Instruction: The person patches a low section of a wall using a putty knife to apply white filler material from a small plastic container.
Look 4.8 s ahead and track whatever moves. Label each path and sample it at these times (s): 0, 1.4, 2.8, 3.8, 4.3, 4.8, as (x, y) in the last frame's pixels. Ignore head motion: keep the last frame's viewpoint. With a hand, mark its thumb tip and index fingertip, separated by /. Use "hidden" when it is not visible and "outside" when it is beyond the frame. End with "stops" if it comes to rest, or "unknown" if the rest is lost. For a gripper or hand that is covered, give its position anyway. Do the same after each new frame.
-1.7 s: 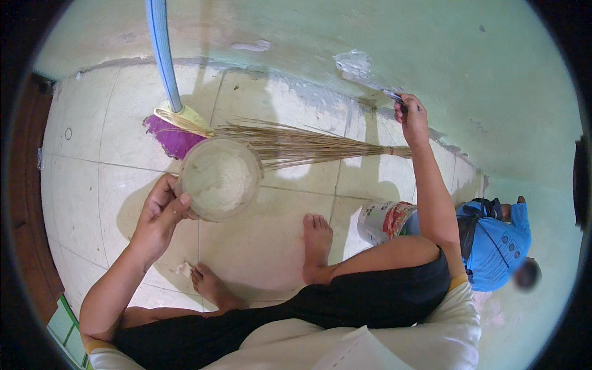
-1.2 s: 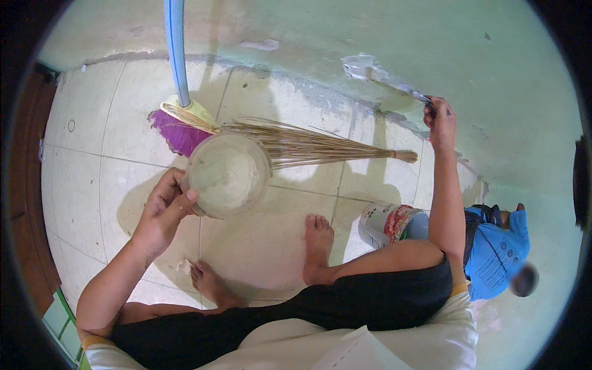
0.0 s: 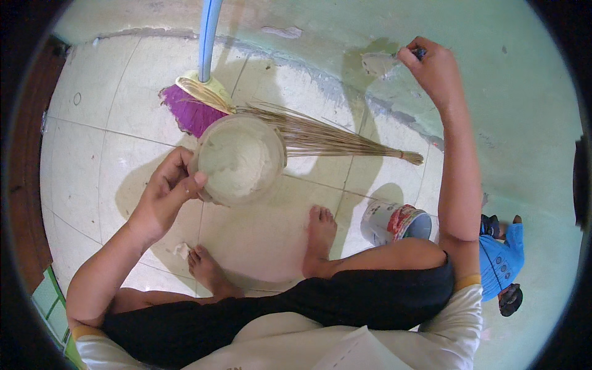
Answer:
putty knife with dark handle: (398, 56) (417, 87) (392, 97) (401, 97) (415, 96) (407, 75)
left hand: (203, 175)/(199, 173) (206, 176)/(201, 171) (202, 173)/(198, 171) (204, 169)/(197, 167) (209, 169)/(205, 166) (215, 168)/(207, 170)
right hand: (402, 52)/(412, 54) (437, 95)/(432, 95) (411, 110)/(404, 106) (419, 106)/(414, 103) (434, 101)/(429, 102) (420, 71)/(424, 71)

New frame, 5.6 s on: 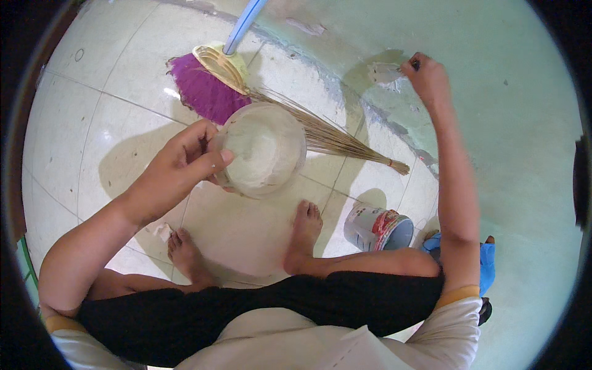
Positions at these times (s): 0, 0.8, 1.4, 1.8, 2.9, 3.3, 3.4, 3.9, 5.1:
small clear plastic container of filler: (260, 150) (304, 124) (371, 230) (353, 276) (260, 369) outside outside outside outside
putty knife with dark handle: (400, 68) (442, 128) outside outside hidden hidden hidden hidden (105, 342)
left hand: (234, 154)/(221, 156) (263, 110)/(253, 108) (371, 198)/(367, 195) (370, 268)/(366, 258) outside/(272, 367) outside outside outside outside
right hand: (405, 65)/(414, 67) (478, 145)/(459, 143) outside outside (103, 344)/(100, 340) (105, 325)/(102, 320) (106, 323)/(101, 318) (105, 314)/(103, 311) (94, 336)/(96, 334)

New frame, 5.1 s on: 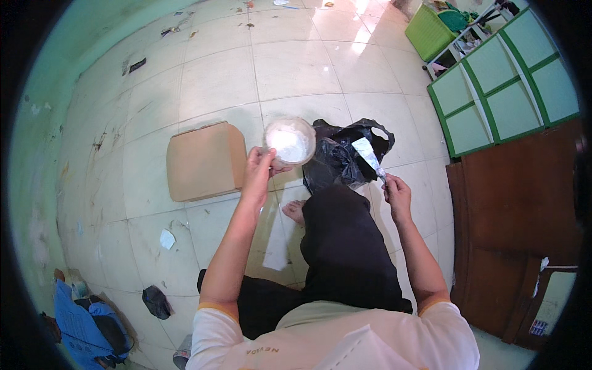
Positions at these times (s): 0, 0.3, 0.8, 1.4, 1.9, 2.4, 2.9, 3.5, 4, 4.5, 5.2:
small clear plastic container of filler: (290, 142) (299, 143) (284, 141) (242, 174) (232, 191) (223, 195) (218, 210) (181, 282) (184, 357) outside outside
putty knife with dark handle: (374, 162) (365, 149) (294, 140) (241, 179) (224, 195) (221, 205) (211, 215) (165, 296) outside outside outside
left hand: (273, 150)/(274, 151) (284, 147)/(284, 150) (269, 153)/(268, 153) (230, 187)/(230, 190) (219, 207)/(219, 208) (213, 213)/(214, 216) (209, 226)/(210, 226) (184, 295)/(186, 295) (196, 365)/(198, 364) outside outside
right hand: (388, 178)/(384, 176) (385, 163)/(381, 158) (309, 148)/(310, 138) (243, 177)/(248, 166) (218, 196)/(223, 182) (219, 211)/(223, 196) (209, 217)/(214, 204) (162, 299)/(163, 289) outside outside outside

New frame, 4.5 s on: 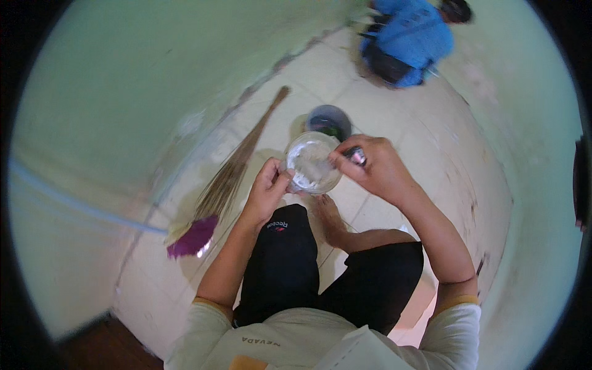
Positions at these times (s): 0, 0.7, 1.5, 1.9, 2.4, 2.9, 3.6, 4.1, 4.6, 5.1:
small clear plastic container of filler: (314, 163) (196, 194) (185, 228) (185, 236) (180, 239) (180, 243) stops
putty knife with dark handle: (335, 162) (186, 186) (181, 228) (181, 231) (173, 228) (172, 241) (172, 246) (189, 260) (167, 232) (170, 224)
left hand: (292, 170)/(288, 174) (188, 208)/(189, 214) (186, 248)/(188, 251) (186, 256)/(188, 257) (184, 259)/(185, 260) (185, 266)/(185, 266) stops
right hand: (333, 162)/(339, 156) (193, 187)/(190, 181) (184, 222)/(181, 215) (185, 229)/(181, 223) (167, 221)/(173, 214) (167, 237)/(167, 228) (174, 245)/(171, 236) (194, 253)/(190, 248) (156, 221)/(167, 217) (154, 204)/(166, 207)

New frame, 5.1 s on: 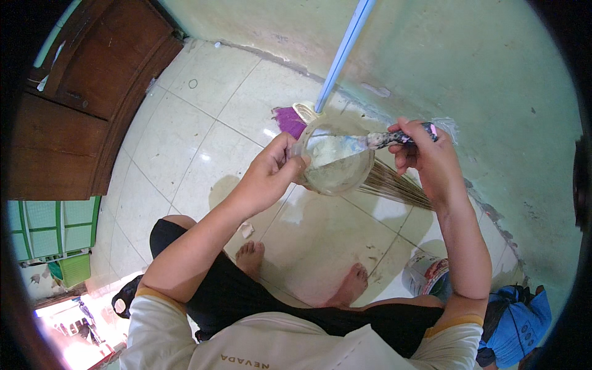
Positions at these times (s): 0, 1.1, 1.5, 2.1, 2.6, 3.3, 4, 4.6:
small clear plastic container of filler: (335, 154) (322, 141) (325, 140) (327, 160) (334, 163) (332, 161) (330, 167) (335, 166)
putty knife with dark handle: (372, 142) (386, 139) (417, 132) (407, 115) (406, 105) (415, 103) (401, 104) (394, 105)
left hand: (305, 159)/(301, 159) (290, 141)/(290, 145) (294, 139)/(295, 146) (293, 162)/(291, 166) (305, 167)/(302, 167) (305, 167)/(299, 166) (304, 171)/(297, 170) (307, 172)/(302, 170)
right hand: (404, 120)/(395, 135) (429, 126)/(420, 133) (451, 128)/(443, 130) (431, 122)/(426, 124) (430, 110)/(423, 111) (444, 109)/(436, 107) (414, 118)/(414, 109) (412, 117)/(412, 110)

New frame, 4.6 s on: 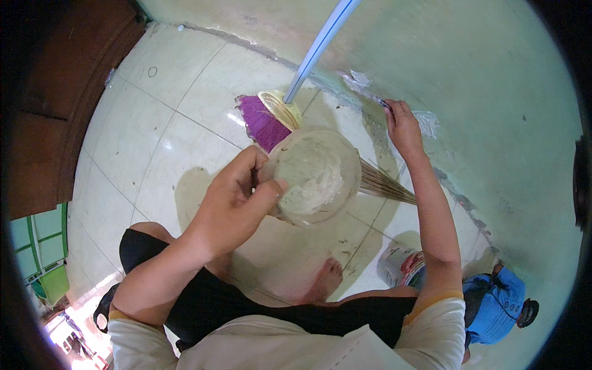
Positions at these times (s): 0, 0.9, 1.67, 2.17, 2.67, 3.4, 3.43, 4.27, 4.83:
small clear plastic container of filler: (313, 176) (309, 171) (309, 172) (314, 174) (315, 178) (308, 171) (308, 171) (302, 150) (306, 157)
putty knife with dark handle: (373, 96) (383, 98) (377, 95) (380, 94) (383, 100) (408, 100) (407, 101) (348, 156) (350, 150)
left hand: (280, 183)/(274, 180) (276, 179)/(270, 178) (275, 179)/(268, 177) (283, 177)/(277, 176) (283, 181)/(276, 181) (277, 177)/(271, 176) (275, 177)/(269, 176) (266, 157)/(260, 157) (263, 155)/(265, 158)
right hand: (391, 110)/(392, 103) (402, 112)/(402, 105) (391, 108)/(393, 102) (396, 107)/(397, 101) (396, 114)/(398, 107) (425, 114)/(425, 107) (427, 115)/(426, 108) (380, 154)/(377, 150) (385, 140)/(376, 143)

